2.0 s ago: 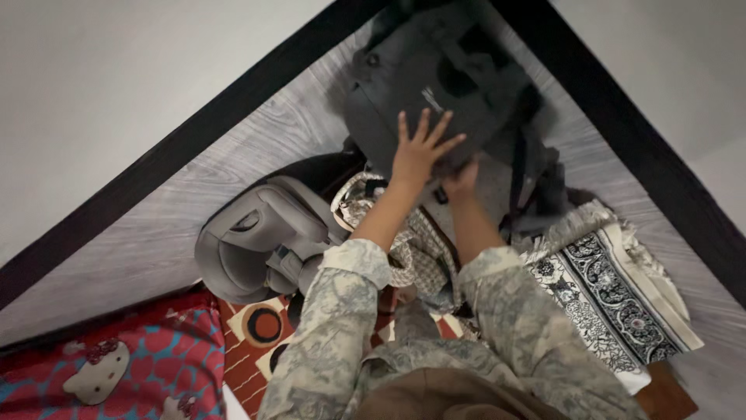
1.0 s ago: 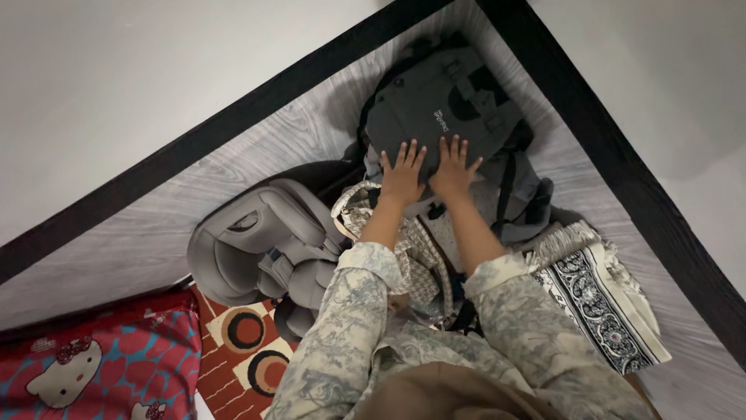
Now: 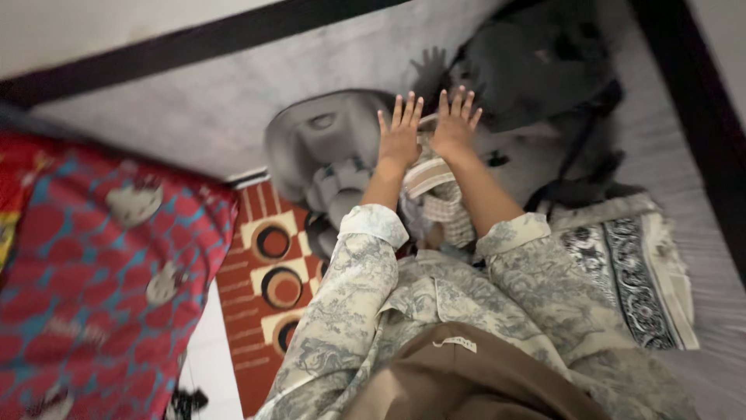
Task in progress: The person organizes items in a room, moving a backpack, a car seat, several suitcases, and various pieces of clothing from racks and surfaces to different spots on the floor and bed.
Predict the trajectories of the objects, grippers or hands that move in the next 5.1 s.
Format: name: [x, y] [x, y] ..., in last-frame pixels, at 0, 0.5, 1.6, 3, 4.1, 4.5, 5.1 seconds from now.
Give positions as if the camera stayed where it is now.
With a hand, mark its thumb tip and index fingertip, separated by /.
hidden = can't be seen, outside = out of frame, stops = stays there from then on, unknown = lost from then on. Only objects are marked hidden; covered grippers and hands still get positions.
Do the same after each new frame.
left hand: [417, 142]/[420, 97] [275, 241]/[248, 210] [99, 391]/[37, 402] outside outside outside outside
right hand: [431, 136]/[447, 90] [303, 215]/[286, 181] [114, 331]/[62, 328] outside outside outside outside

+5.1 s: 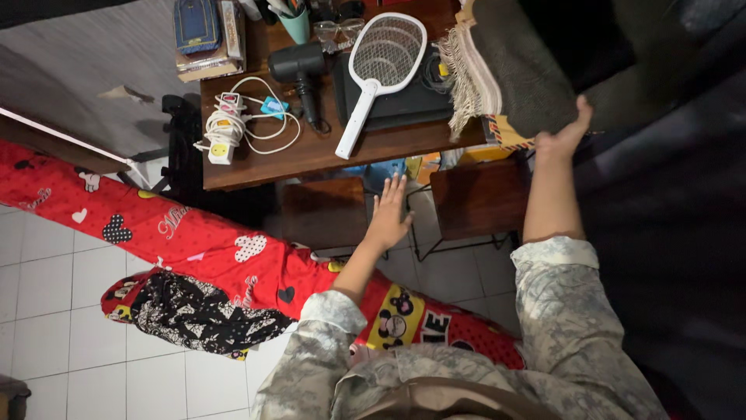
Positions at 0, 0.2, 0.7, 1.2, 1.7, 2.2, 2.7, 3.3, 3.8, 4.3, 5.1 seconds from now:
folded dark prayer mat with black cap: [554, 61] [573, 72] [559, 201] outside outside outside outside outside outside outside outside
left hand: [412, 216]/[402, 175] [424, 213]/[413, 172] [443, 256]/[435, 211] outside outside outside outside outside outside outside outside
right hand: [583, 98]/[569, 87] [601, 113]/[583, 89] [588, 283]/[574, 242] outside outside outside outside outside outside outside outside

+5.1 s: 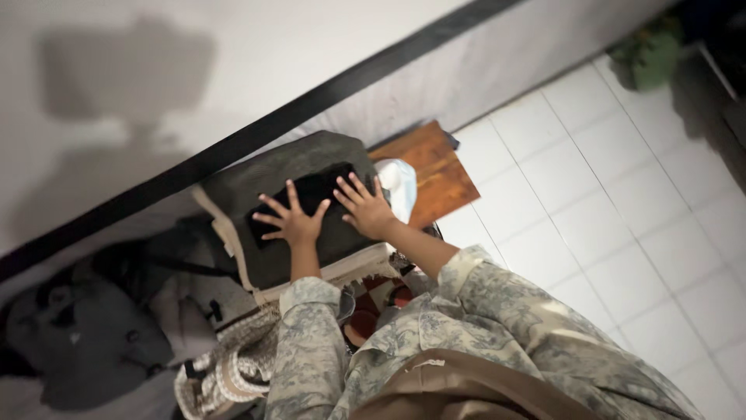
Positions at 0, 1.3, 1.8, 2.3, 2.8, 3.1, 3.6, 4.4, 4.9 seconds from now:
left hand: [331, 203]/[289, 183] [596, 359]/[618, 332] outside outside outside outside outside outside outside
right hand: [345, 221]/[337, 195] [612, 389]/[644, 386] outside outside outside outside outside outside outside

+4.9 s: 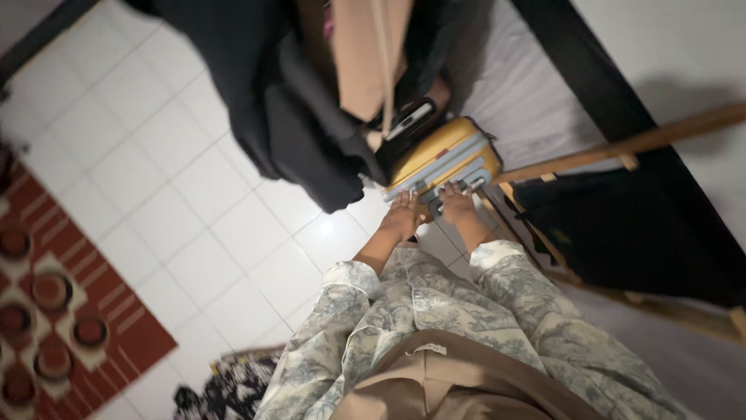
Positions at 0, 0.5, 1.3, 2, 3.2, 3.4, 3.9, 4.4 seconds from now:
yellow suitcase with gray trim: [445, 167] [441, 165] [414, 186] [369, 203] [260, 233] [247, 235] [206, 242] [173, 242]
left hand: [423, 217]/[414, 192] [392, 251]/[374, 238] [384, 269]/[364, 263] [356, 285]/[337, 286] [200, 348]/[185, 350] [181, 352]/[167, 357] [143, 363]/[122, 368] [84, 384]/[66, 388]
right hand: [445, 208]/[439, 189] [456, 198]/[438, 180] [408, 214]/[399, 212] [367, 237]/[352, 233] [219, 282]/[207, 275] [196, 286]/[187, 279] [143, 297]/[127, 289] [92, 304]/[76, 294]

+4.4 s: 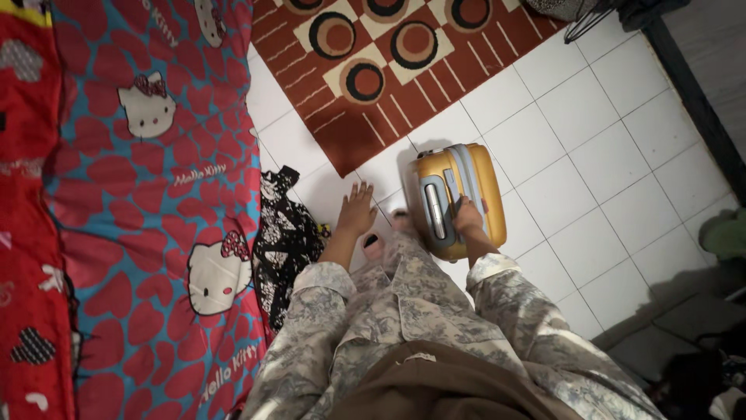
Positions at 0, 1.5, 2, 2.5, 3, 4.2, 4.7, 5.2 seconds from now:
yellow suitcase with gray trim: [458, 201] [391, 26] outside outside outside outside stops
left hand: [375, 210]/[371, 184] [292, 27]/[280, 7] outside outside outside outside outside outside
right hand: [454, 216]/[464, 195] outside outside outside outside outside outside outside

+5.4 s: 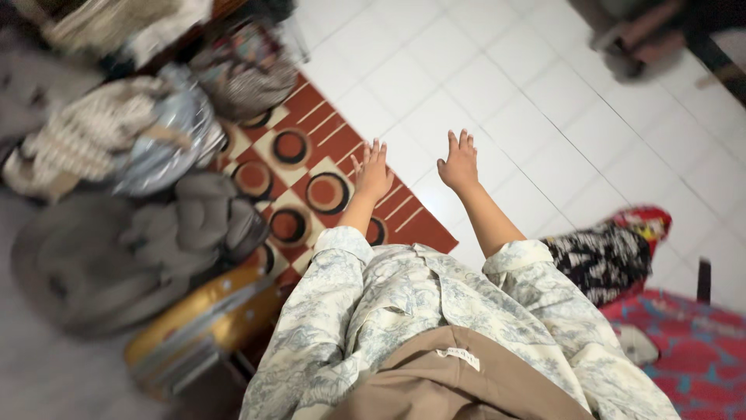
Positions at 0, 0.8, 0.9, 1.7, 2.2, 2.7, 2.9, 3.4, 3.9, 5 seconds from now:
pink suitcase with black trim: [647, 39] [647, 39] [647, 39] [647, 39] [647, 39] [647, 39] [647, 39] hidden hidden outside
left hand: [392, 172]/[382, 143] [536, 77]/[550, 49] [559, 70]/[575, 43] outside outside outside outside outside outside outside
right hand: [439, 162]/[452, 131] [612, 145]/[647, 135] [622, 147]/[658, 139] outside outside outside outside outside outside outside

